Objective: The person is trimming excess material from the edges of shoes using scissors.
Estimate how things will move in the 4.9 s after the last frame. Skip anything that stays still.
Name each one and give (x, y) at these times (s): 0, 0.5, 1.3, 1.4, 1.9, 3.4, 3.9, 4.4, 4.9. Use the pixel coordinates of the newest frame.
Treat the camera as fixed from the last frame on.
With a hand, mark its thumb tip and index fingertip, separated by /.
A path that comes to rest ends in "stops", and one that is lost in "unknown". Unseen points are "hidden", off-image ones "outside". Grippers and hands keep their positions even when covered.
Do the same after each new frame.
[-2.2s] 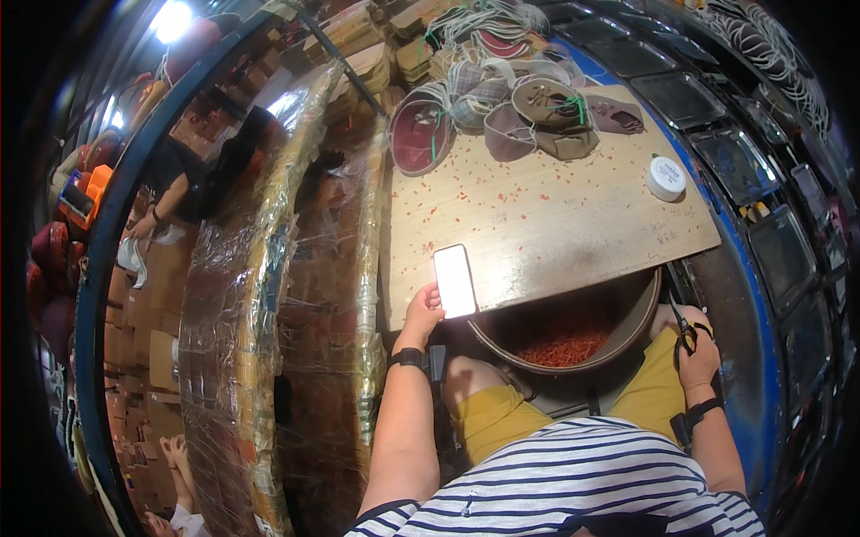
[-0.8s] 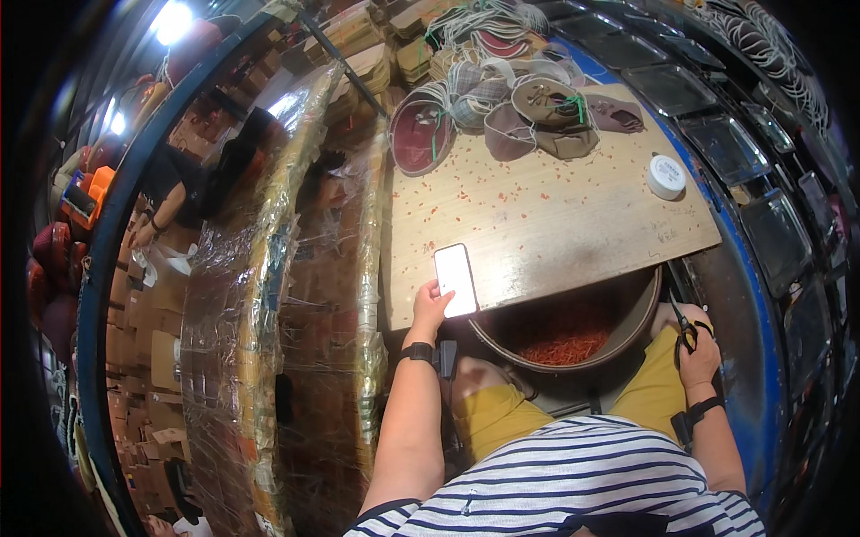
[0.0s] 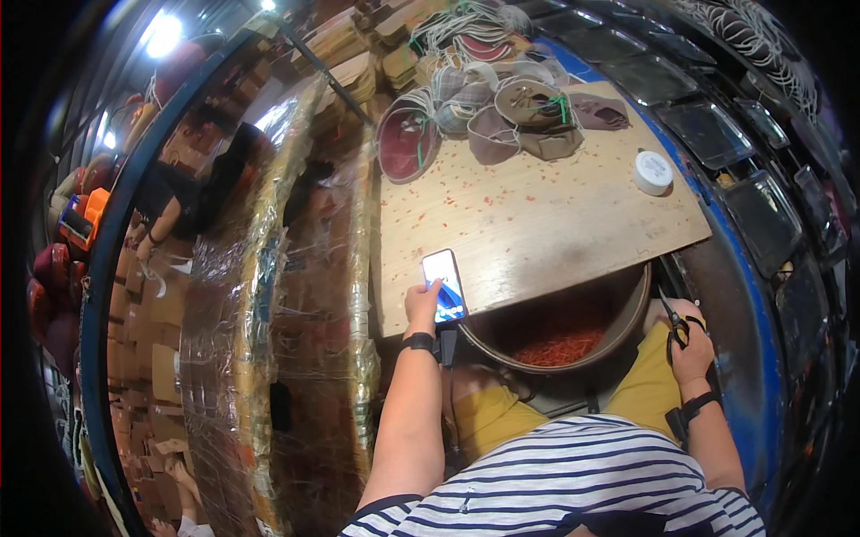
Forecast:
black-handled scissors: (677, 324) (673, 321) (810, 373) (809, 368) (807, 327) (587, 355) (580, 360) (590, 350) (590, 383)
pair of black shoes with orange soles: hidden hidden (803, 369) (803, 366) (799, 330) (527, 356) (523, 367) (530, 379) (502, 347)
left hand: (441, 282)/(425, 289) (509, 364)/(515, 355) (506, 381)/(513, 359) (510, 381)/(517, 359) (518, 378)/(523, 356) (515, 361)/(522, 358) (514, 373)/(521, 369) (519, 384)/(529, 380) (497, 353)/(508, 348)
right hand: (679, 340)/(688, 323) (674, 338)/(684, 324) (803, 376)/(812, 371) (803, 375)/(812, 370) (808, 328)/(814, 327) (579, 379)/(594, 356) (574, 386)/(593, 369) (583, 370)/(604, 362) (589, 406)/(609, 386)

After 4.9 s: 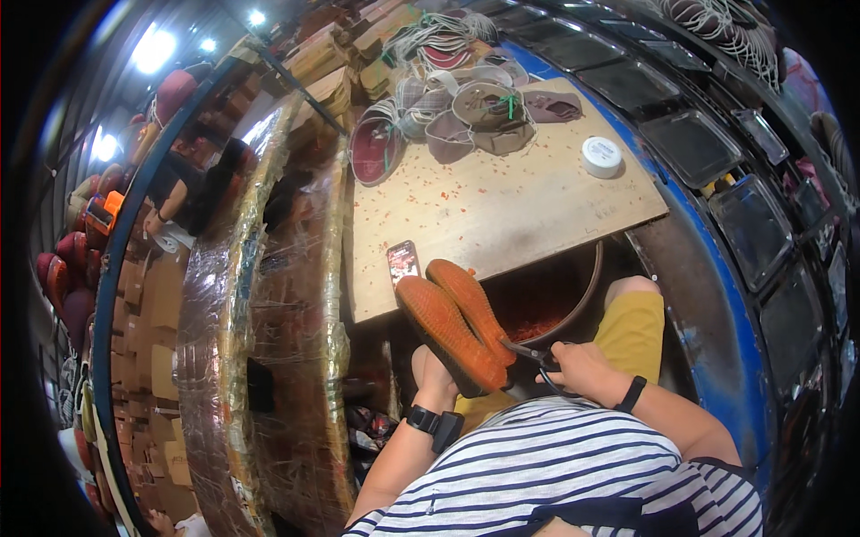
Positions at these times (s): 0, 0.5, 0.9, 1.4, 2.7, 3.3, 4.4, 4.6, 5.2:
black-handled scissors: (540, 358) (544, 361) (591, 337) (590, 331) (798, 406) (613, 316) (550, 326) (537, 328) (550, 330)
pair of black shoes with orange soles: (454, 326) (470, 325) (499, 297) (316, 354) hidden hidden hidden hidden hidden
pair of black shoes with orange soles: hidden hidden hidden hidden (797, 385) (591, 268) (494, 329) (480, 340) (479, 343)
left hand: (449, 331)/(460, 327) (465, 330)/(471, 327) (537, 352)/(522, 343) (363, 386)/(348, 397) (397, 348)/(394, 343) (481, 353)/(480, 349) (480, 333)/(490, 335) (472, 345)/(478, 344) (458, 348)/(469, 349)
right hand: (539, 380)/(562, 361) (543, 383)/(565, 366) (585, 359)/(605, 350) (585, 347)/(604, 337) (791, 411)/(799, 413) (623, 313)/(631, 306) (543, 345)/(557, 321) (528, 350)/(547, 330) (543, 348)/(568, 339)

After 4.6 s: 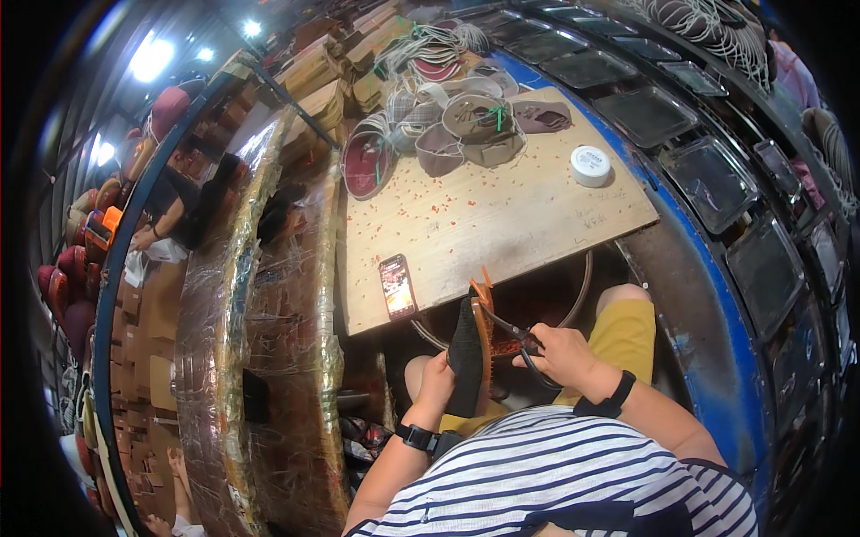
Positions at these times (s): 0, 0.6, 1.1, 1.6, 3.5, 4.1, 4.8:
black-handled scissors: (525, 340) (539, 340) (535, 369) (568, 349) (635, 303) (636, 304) (630, 301)
pair of black shoes with orange soles: (470, 352) (470, 355) (442, 341) (401, 343) hidden hidden hidden
left hand: (462, 356)/(468, 356) (449, 359)/(460, 360) (435, 346)/(448, 342) (399, 356)/(404, 351) (411, 273)/(392, 265) (411, 272)/(394, 266) (388, 264)/(370, 265)
right hand: (517, 361)/(535, 341) (532, 359)/(558, 349) (532, 392)/(555, 372) (558, 368)/(580, 351) (637, 315)/(644, 297) (639, 314)/(646, 296) (631, 312)/(640, 296)

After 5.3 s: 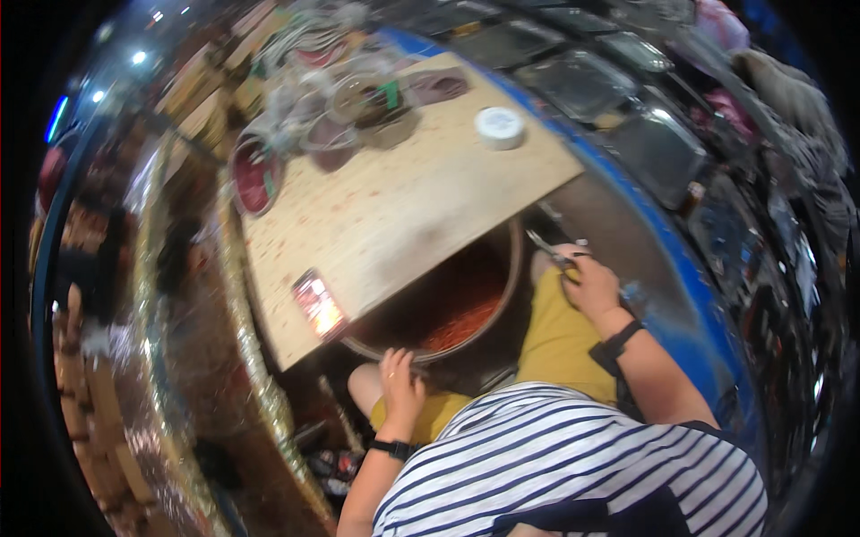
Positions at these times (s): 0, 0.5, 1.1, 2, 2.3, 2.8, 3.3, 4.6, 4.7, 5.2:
black-handled scissors: (559, 259) (742, 286) (754, 263) (493, 352) (508, 314) (466, 339) (474, 330) (487, 365) stops
pair of black shoes with orange soles: hidden (763, 315) (744, 269) (441, 310) (433, 303) (415, 359) (428, 377) (383, 355) (386, 355) (395, 350)
left hand: (415, 379)/(411, 355) (406, 384)/(404, 354) (412, 379)/(410, 355) (453, 321)/(443, 332) (440, 312)/(435, 321) (411, 370)/(416, 363) (417, 387)/(426, 385) (371, 359)/(386, 354) (377, 358)/(393, 349) (396, 356)/(403, 350)
right hand: (565, 279)/(574, 262) (741, 298)/(746, 288) (747, 262)/(756, 265) (503, 349)/(502, 340) (521, 330)/(521, 310) (462, 362)/(477, 338) (473, 354)/(496, 337) (495, 389)/(506, 360) (491, 387)/(504, 359) (493, 390)/(510, 364)

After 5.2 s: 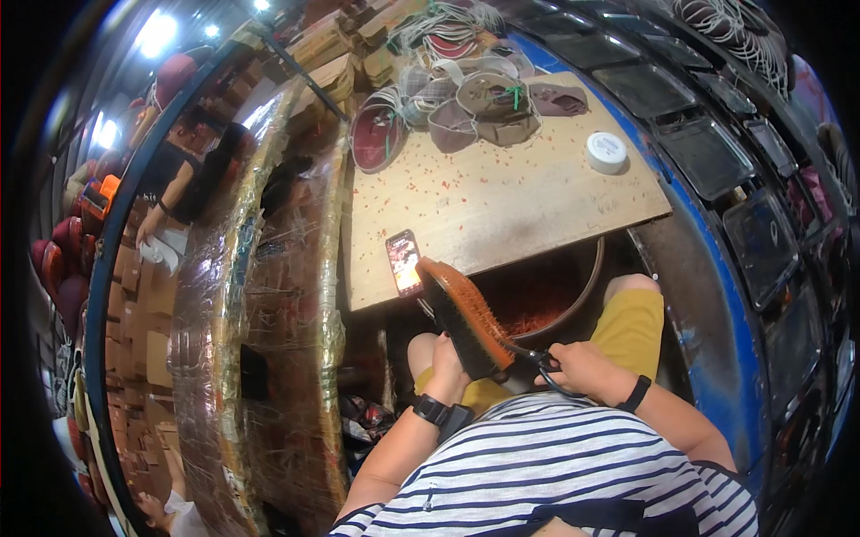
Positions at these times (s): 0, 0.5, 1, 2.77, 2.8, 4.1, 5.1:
black-handled scissors: (539, 358) (584, 343) (582, 336) (757, 318) (739, 311) (553, 317) (551, 337)
pair of black shoes with orange soles: (464, 318) (489, 301) (280, 369) hidden hidden hidden hidden
pair of black shoes with orange soles: hidden hidden hidden (765, 294) (749, 278) (486, 312) (460, 324)
left hand: (462, 326)/(469, 322) (528, 363)/(511, 350) (321, 395)/(305, 395) (468, 356)/(471, 333) (469, 356)/(472, 333) (475, 317)/(484, 318) (440, 330)/(452, 334)
right hand: (537, 382)/(559, 365) (575, 366)/(597, 356) (576, 352)/(596, 340) (752, 320)/(763, 319) (737, 315)/(748, 312) (548, 339)/(566, 320) (546, 360)/(568, 348)

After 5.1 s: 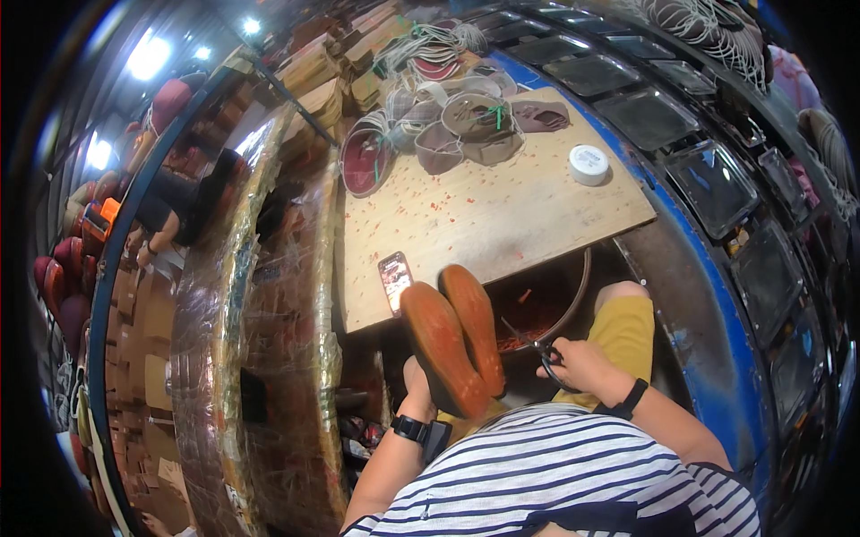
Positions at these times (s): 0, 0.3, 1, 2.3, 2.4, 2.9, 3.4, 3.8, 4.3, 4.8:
black-handled scissors: (543, 349) (535, 361) (536, 371) (563, 346) (566, 347) (638, 309) (793, 407) (786, 388) (771, 360) (749, 323)
pair of black shoes with orange soles: hidden hidden hidden hidden hidden (810, 423) (812, 419) (801, 440) (796, 414) (751, 288)
left hand: (434, 347)/(446, 351) (438, 340)/(452, 342) (452, 332)/(467, 331) (264, 478)/(255, 478) (259, 501)/(250, 491) (354, 371)/(356, 365) (461, 373)/(465, 348) (466, 372)/(469, 350) (469, 370)/(472, 351) (482, 365)/(482, 348)
right hand: (539, 372)/(560, 358) (534, 386)/(555, 364) (534, 393)/(554, 376) (559, 366)/(579, 352) (555, 366)/(577, 353) (647, 323)/(652, 317) (797, 415)/(797, 411) (794, 460)/(794, 461) (793, 434)/(799, 432) (744, 335)/(754, 322)

